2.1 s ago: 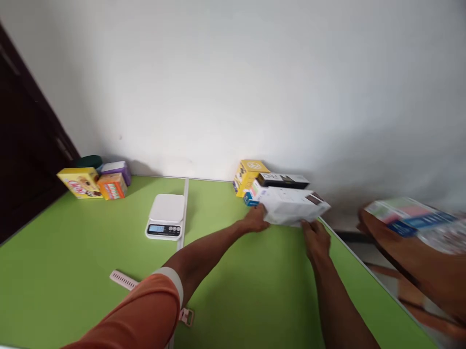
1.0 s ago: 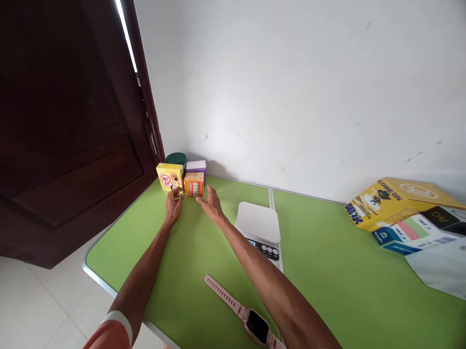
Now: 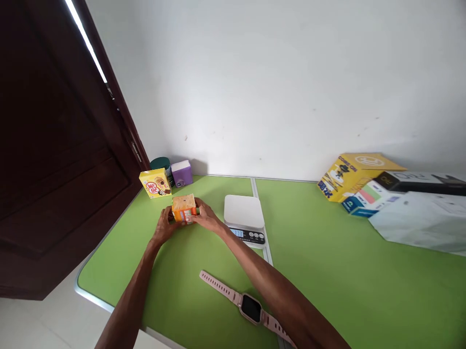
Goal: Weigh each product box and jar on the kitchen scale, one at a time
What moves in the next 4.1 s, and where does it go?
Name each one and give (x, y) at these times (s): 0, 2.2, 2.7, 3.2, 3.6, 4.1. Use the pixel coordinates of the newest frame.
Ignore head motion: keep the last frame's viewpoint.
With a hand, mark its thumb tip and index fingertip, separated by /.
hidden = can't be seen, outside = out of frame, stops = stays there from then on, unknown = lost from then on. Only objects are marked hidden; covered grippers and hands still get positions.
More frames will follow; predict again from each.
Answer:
orange snack box: (184, 208) (251, 200) (251, 200) (251, 200) (251, 200) (261, 200)
left hand: (186, 221)/(177, 211) (208, 197)/(217, 197) (213, 199)/(219, 197) (219, 200)/(218, 194) (249, 210)/(235, 187) (262, 214)/(251, 194)

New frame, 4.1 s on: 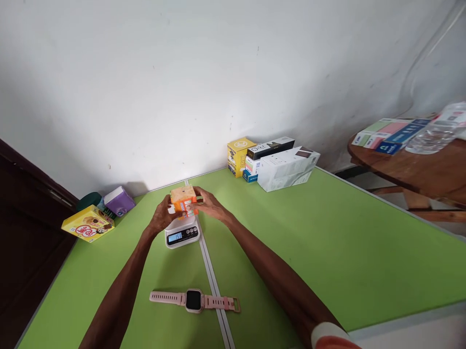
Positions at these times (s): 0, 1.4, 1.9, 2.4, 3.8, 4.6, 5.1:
orange snack box: (183, 202) (310, 185) (312, 182) (306, 184) stops
yellow cookie box: (88, 224) (88, 224) (88, 224) (88, 224) (103, 247) (169, 202) (172, 201)
left hand: (187, 212)/(178, 199) (317, 205)/(295, 189) (320, 209)/(306, 194) (128, 231)/(126, 228) (108, 259)/(101, 258) (171, 215)/(163, 210) (169, 215)/(165, 207)
right hand: (185, 207)/(185, 190) (310, 193)/(315, 191) (304, 197)/(316, 199) (229, 220)/(232, 213) unknown

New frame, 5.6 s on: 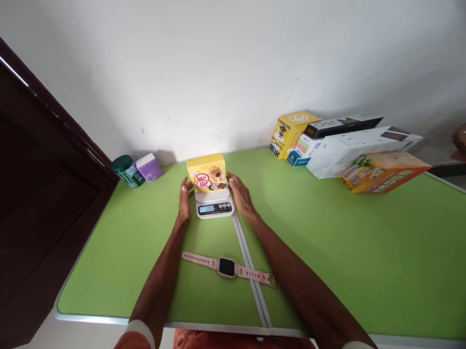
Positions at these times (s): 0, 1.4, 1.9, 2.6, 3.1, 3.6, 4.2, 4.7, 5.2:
yellow cookie box: (207, 174) (207, 174) (207, 174) (205, 173) (282, 169) (427, 189) (436, 185) (439, 179) (396, 190)
left hand: (183, 186)/(189, 176) (185, 187)/(190, 176) (185, 187)/(190, 176) (206, 184)/(200, 176) (274, 184)/(261, 172) (383, 206)/(363, 188) (382, 205)/(373, 185) (389, 215)/(372, 193) (254, 239)/(253, 235)
right hand: (230, 178)/(223, 173) (230, 178)/(223, 173) (230, 178)/(223, 173) (215, 177)/(215, 167) (295, 174)/(286, 167) (430, 202)/(417, 193) (441, 199)/(444, 184) (419, 203)/(429, 204) (315, 214)/(317, 196)

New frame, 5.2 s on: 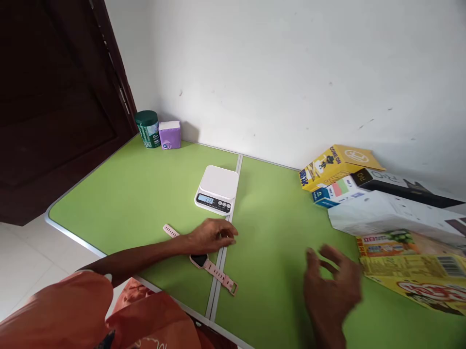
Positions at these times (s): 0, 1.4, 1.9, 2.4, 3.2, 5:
purple tissue pack: (170, 135) (172, 142) (198, 153) (225, 170) stops
left hand: (236, 242)/(236, 238) (173, 155)/(164, 144) (198, 169)/(190, 155) (219, 182)/(212, 164) unknown
right hand: (310, 251)/(323, 237) (169, 151)/(172, 140) (195, 162)/(202, 148) (223, 178)/(234, 163) (247, 179)/(239, 172) (243, 181)/(241, 171)

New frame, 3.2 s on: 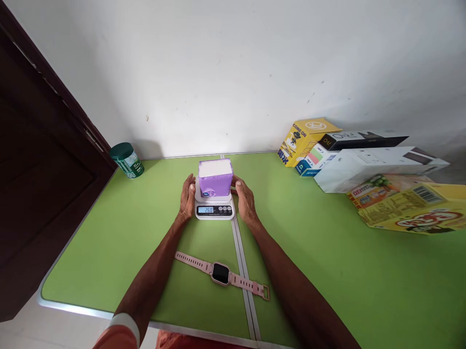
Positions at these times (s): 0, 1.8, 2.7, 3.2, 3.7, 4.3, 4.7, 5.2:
purple tissue pack: (216, 179) (216, 179) (216, 178) (329, 206) (463, 241) (465, 244) (426, 241) (426, 241)
right hand: (238, 181)/(228, 175) (235, 184)/(229, 174) (214, 186)/(220, 170) (319, 215)/(327, 189) (440, 246)/(437, 219) (426, 254)/(453, 251) (258, 226)/(258, 220) (172, 206)/(169, 207)

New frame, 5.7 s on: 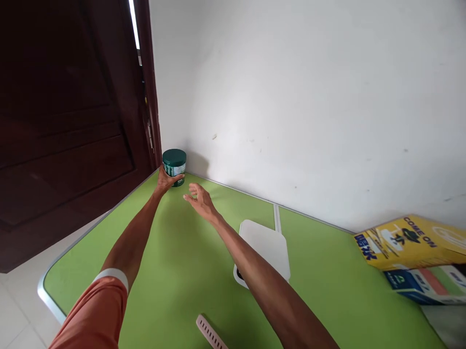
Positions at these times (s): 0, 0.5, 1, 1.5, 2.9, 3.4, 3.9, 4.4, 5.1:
green lidded jar: (175, 167) (178, 196) (226, 224) (290, 234) (289, 239) (289, 239) (289, 239) (289, 239) (288, 234)
left hand: (183, 175)/(170, 163) (185, 215)/(174, 193) (231, 254)/(216, 218) (283, 265)/(267, 227) (240, 234)/(236, 213) (239, 233)/(235, 211) (241, 230)/(237, 211) (244, 234)/(239, 212) (285, 258)/(261, 213)
right hand: (182, 196)/(186, 186) (168, 211)/(181, 189) (214, 248)/(232, 216) (277, 252)/(292, 226) unknown

